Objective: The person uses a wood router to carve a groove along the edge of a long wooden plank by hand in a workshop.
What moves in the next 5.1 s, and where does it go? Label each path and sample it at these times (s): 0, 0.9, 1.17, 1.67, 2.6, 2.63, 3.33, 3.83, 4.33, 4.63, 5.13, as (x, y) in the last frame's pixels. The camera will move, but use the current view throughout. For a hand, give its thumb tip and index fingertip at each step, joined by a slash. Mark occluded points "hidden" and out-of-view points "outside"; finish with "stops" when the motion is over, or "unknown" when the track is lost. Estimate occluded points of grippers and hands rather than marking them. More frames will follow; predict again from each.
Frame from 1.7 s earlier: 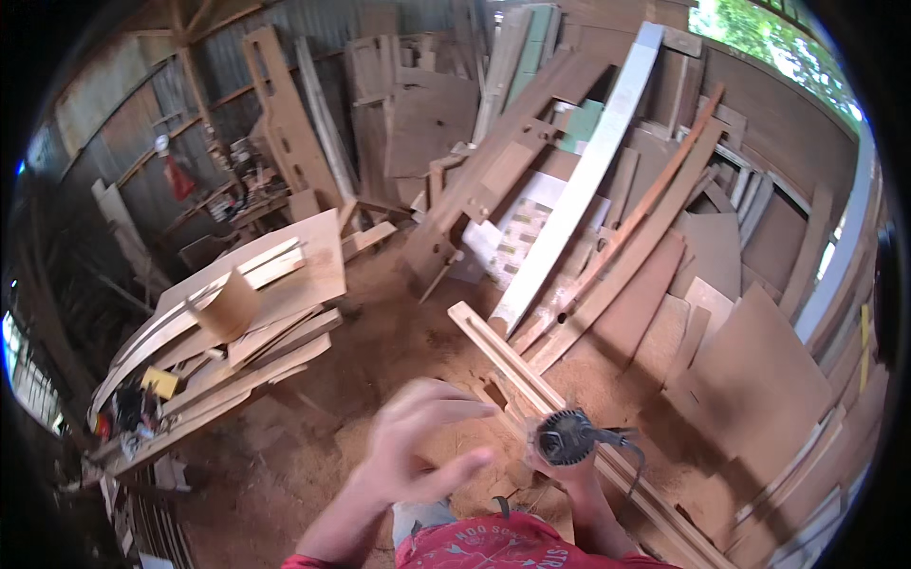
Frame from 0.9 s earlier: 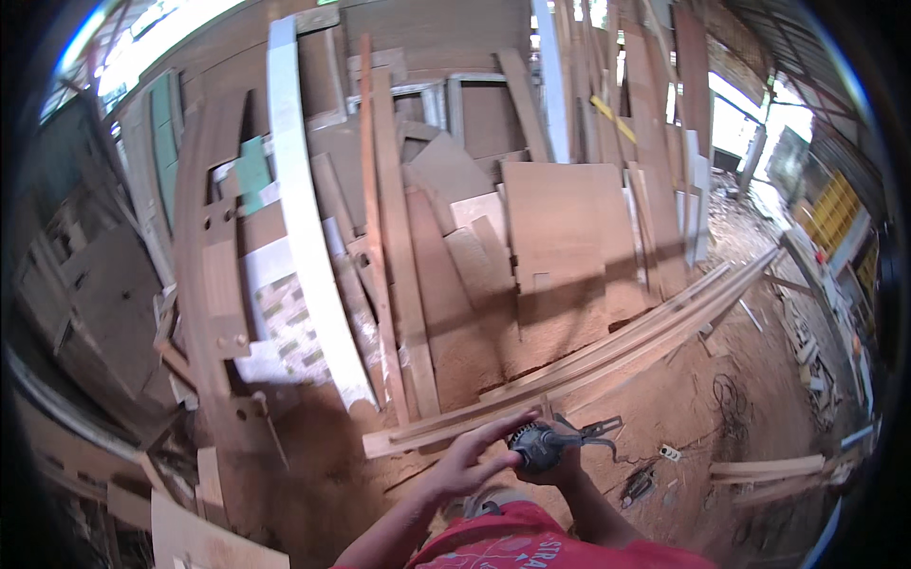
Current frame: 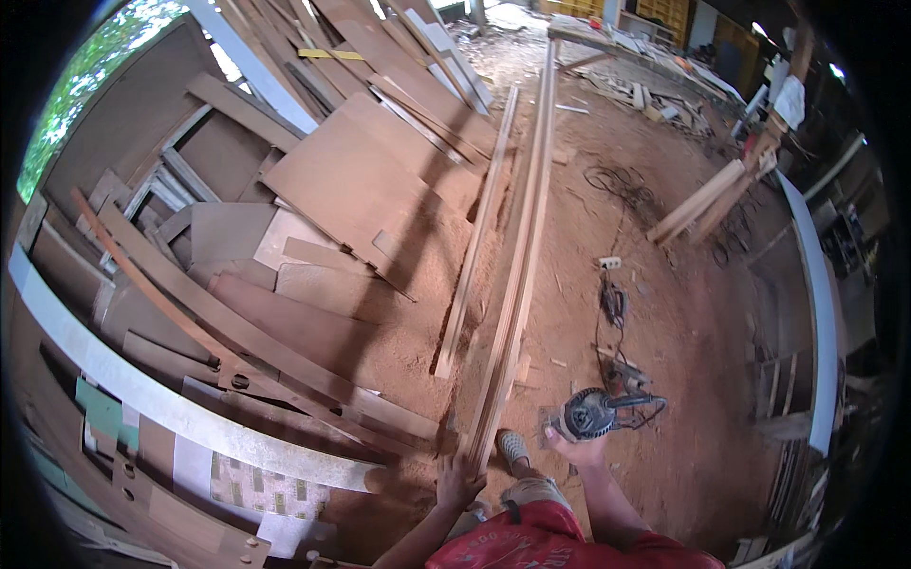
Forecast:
handheld corded wood router: (587, 415) (518, 468) (489, 474) (469, 491) (494, 410) (497, 405) (496, 369) (504, 313) (519, 244) (523, 216) (533, 176)
long grooved wooden plank: (524, 270) (515, 319) (520, 304) (517, 307) (517, 304) (520, 303) (526, 241) (526, 236) (527, 220) (525, 223) (532, 214)
left hand: (486, 477)/(464, 458) (459, 476)/(461, 473) (454, 490)/(461, 488) (452, 500)/(458, 495) (456, 501)/(455, 495) (456, 501)/(454, 496) (502, 425)/(468, 400) (499, 432)/(469, 405) (493, 438)/(467, 406) (494, 441)/(467, 411) (499, 440)/(466, 415)
right hand: (547, 431)/(568, 409) (480, 471)/(500, 453) (458, 477)/(472, 467) (465, 481)/(476, 464) (475, 413)/(489, 395) (475, 409)/(492, 391) (485, 366)/(501, 351) (497, 312)/(502, 302) (503, 257)/(519, 244) (507, 230)/(524, 219) (518, 186)/(531, 177)

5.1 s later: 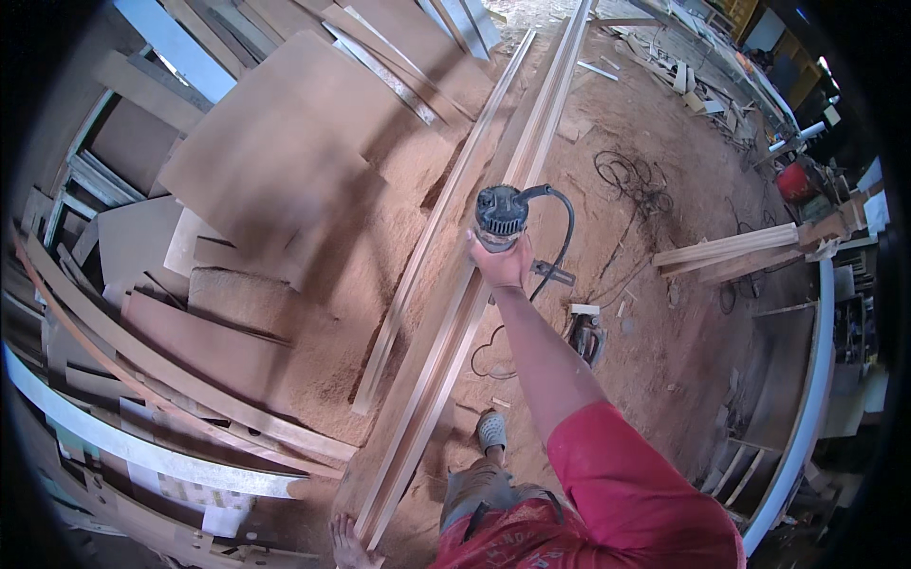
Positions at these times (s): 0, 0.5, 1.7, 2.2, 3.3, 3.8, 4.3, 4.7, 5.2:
handheld corded wood router: (500, 216) (505, 175) (536, 109) (555, 83) (564, 38) (565, 33) (570, 49) (566, 76) (578, 47)
long grooved wooden plank: (487, 270) (489, 236) (522, 166) (529, 160) (521, 171) (549, 92) (554, 100) (552, 109) (552, 115)
left hand: (382, 545)/(351, 518) (438, 403)/(388, 368) (491, 289)/(458, 259) (490, 302)/(460, 265) (476, 333)/(443, 278) (564, 108)/(532, 83) (564, 98)/(547, 80) (565, 117)/(540, 97) (559, 129)/(538, 113)
right hand: (467, 235)/(497, 215) (483, 193)/(507, 179) (517, 115)/(534, 110) (533, 91)/(550, 83) (549, 41)/(561, 40) (554, 37)/(567, 36) (567, 47)/(564, 46) (567, 68)/(559, 75) (562, 46)/(566, 44)

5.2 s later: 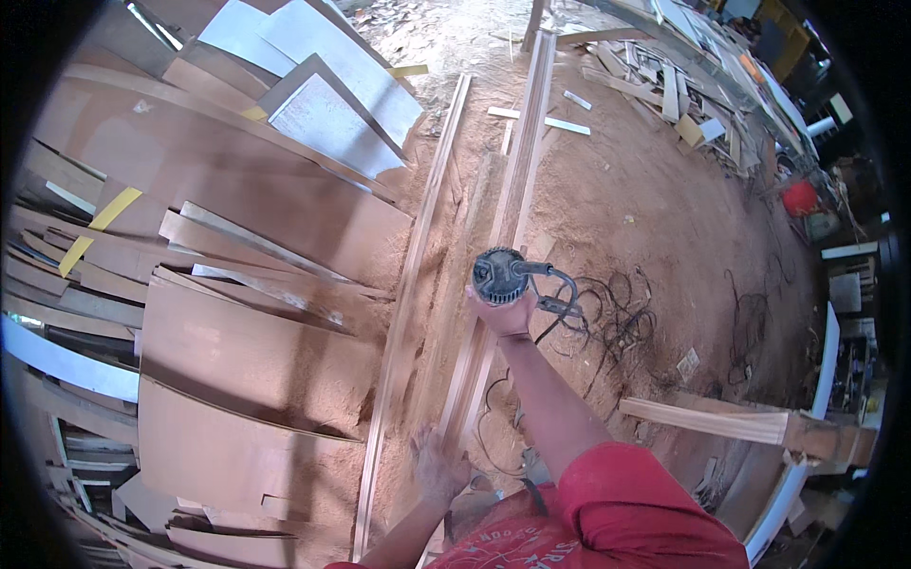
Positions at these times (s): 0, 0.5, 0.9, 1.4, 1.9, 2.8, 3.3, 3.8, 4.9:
handheld corded wood router: (500, 277) (508, 209) (514, 159) (527, 117) (525, 97) (516, 146) (514, 220) (541, 159) (549, 66)
long grooved wooden plank: (455, 427) (449, 439) (446, 442) (447, 436) (456, 413) (484, 323) (478, 345) stops
left hand: (461, 458)/(436, 431) (459, 464)/(430, 435) (455, 466)/(427, 438) (455, 472)/(424, 442) (469, 447)/(427, 412) (508, 279)/(480, 259) (502, 323)/(471, 298) (508, 327)/(475, 300) (501, 351)/(469, 320)
right hand: (466, 293)/(476, 271) (479, 223)/(498, 204) (488, 179)/(511, 160) (501, 135)/(527, 125) (508, 115)/(534, 104) (510, 146)/(511, 137) (516, 206)/(510, 203) (539, 154)/(519, 154) (523, 76)/(541, 72)

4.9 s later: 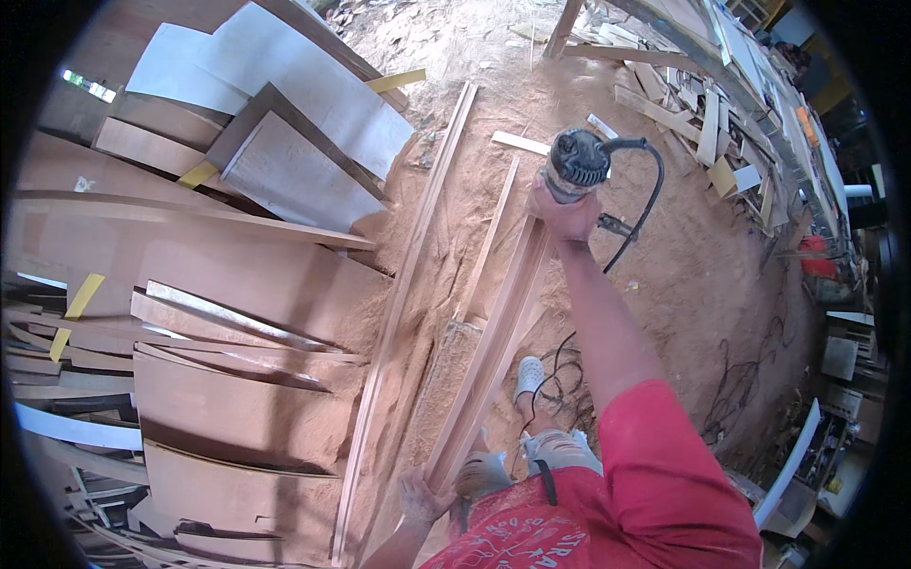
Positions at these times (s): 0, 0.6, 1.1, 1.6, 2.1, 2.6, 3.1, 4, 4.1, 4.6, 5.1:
handheld corded wood router: (576, 165) (580, 131) (590, 117) (580, 167) (520, 326) (549, 300) (606, 299) (652, 222) (641, 208) (598, 160) (581, 121)
long grooved wooden plank: (434, 486) (435, 486) (429, 486) (429, 489) (430, 497) (423, 500) (436, 489) (467, 427) (467, 427) (490, 368) (497, 354)
left hand: (452, 488)/(424, 467) (451, 486)/(421, 471) (451, 484)/(421, 468) (455, 485)/(424, 467) (453, 483)/(424, 462) (459, 477)/(429, 455) (453, 480)/(422, 461) (485, 408)/(442, 449) (487, 391)/(459, 442) (492, 357)/(490, 399) (494, 348)/(504, 388)
right hand: (534, 181)/(564, 169) (540, 147)/(571, 135) (546, 136)/(580, 128) (534, 184)/(559, 171) (498, 326)/(503, 308) (520, 303)/(534, 293) (612, 273)/(593, 290) (654, 222)/(635, 191) (642, 206)/(620, 175) (613, 158)/(567, 176) (587, 144)/(567, 166)

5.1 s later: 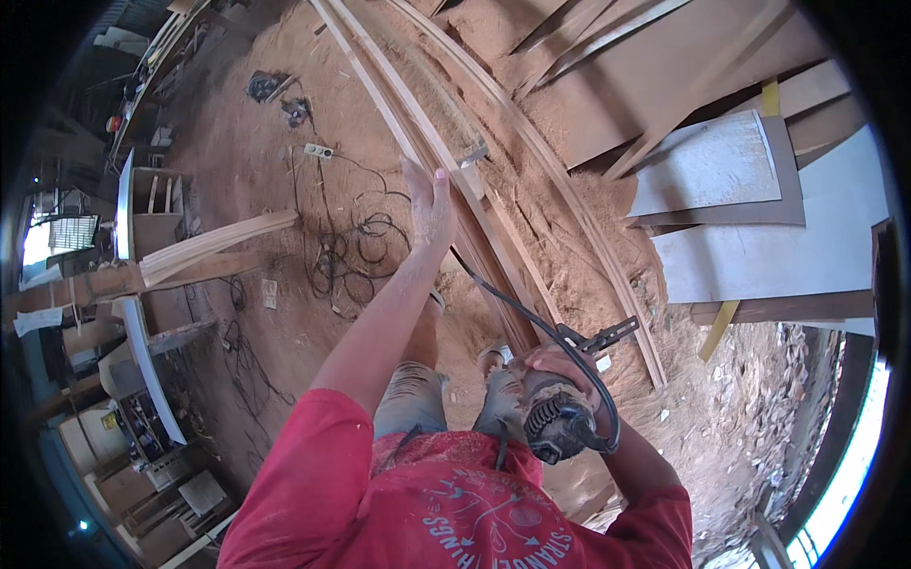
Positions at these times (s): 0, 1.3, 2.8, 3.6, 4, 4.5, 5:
handheld corded wood router: (559, 417) (486, 203) (381, 48) (336, 3) outside outside outside
long grooved wooden plank: (431, 164) (402, 107) (372, 49) (360, 35) (360, 26) (360, 35) (354, 15)
left hand: (439, 169)/(401, 158) (439, 218)/(414, 187) (417, 158)/(397, 128) (380, 81)/(375, 95) (360, 46)/(357, 65) (366, 74)/(370, 73) (341, 23)/(345, 37)
right hand: (535, 402)/(535, 364) (448, 243)/(456, 178) (357, 71)/(362, 51) (321, 17)/(325, 6) (320, 10)/outside (314, 5)/outside outside

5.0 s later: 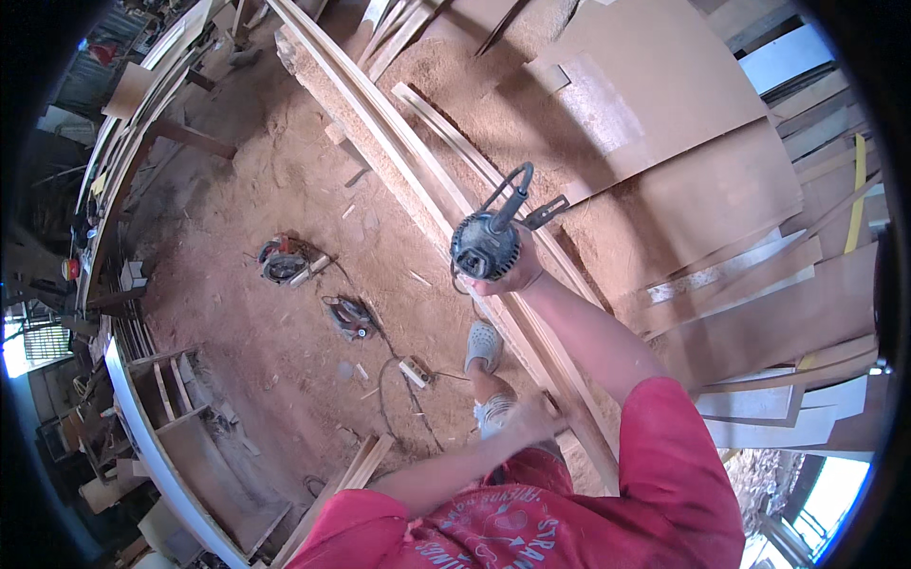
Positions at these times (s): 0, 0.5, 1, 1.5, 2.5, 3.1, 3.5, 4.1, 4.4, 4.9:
handheld corded wood router: (485, 248) (455, 228) (420, 187) (431, 207) (565, 403) (458, 208) (422, 135) (352, 77) (324, 61) (307, 42)
long grooved wooden plank: (477, 256) (459, 245) (435, 230) (436, 234) (447, 251) (466, 225) stops
left hand: (572, 414)/(550, 398) (512, 338)/(490, 328) (500, 319)/(469, 316) (386, 159)/(366, 133) (393, 163)/(366, 132) (382, 176)/(377, 145) (320, 122)/(317, 102) (305, 85)/(318, 60) (290, 77)/(304, 58) (260, 43)/(263, 42)
right hand: (473, 288)/(473, 240) (450, 257)/(445, 208) (417, 222)/(418, 172) (431, 247)/(431, 193) (546, 385)/(542, 361) (438, 194)/(431, 190) (409, 124)/(391, 131) (341, 72)/(342, 72) (323, 51)/(323, 56) (299, 42)/(306, 39)

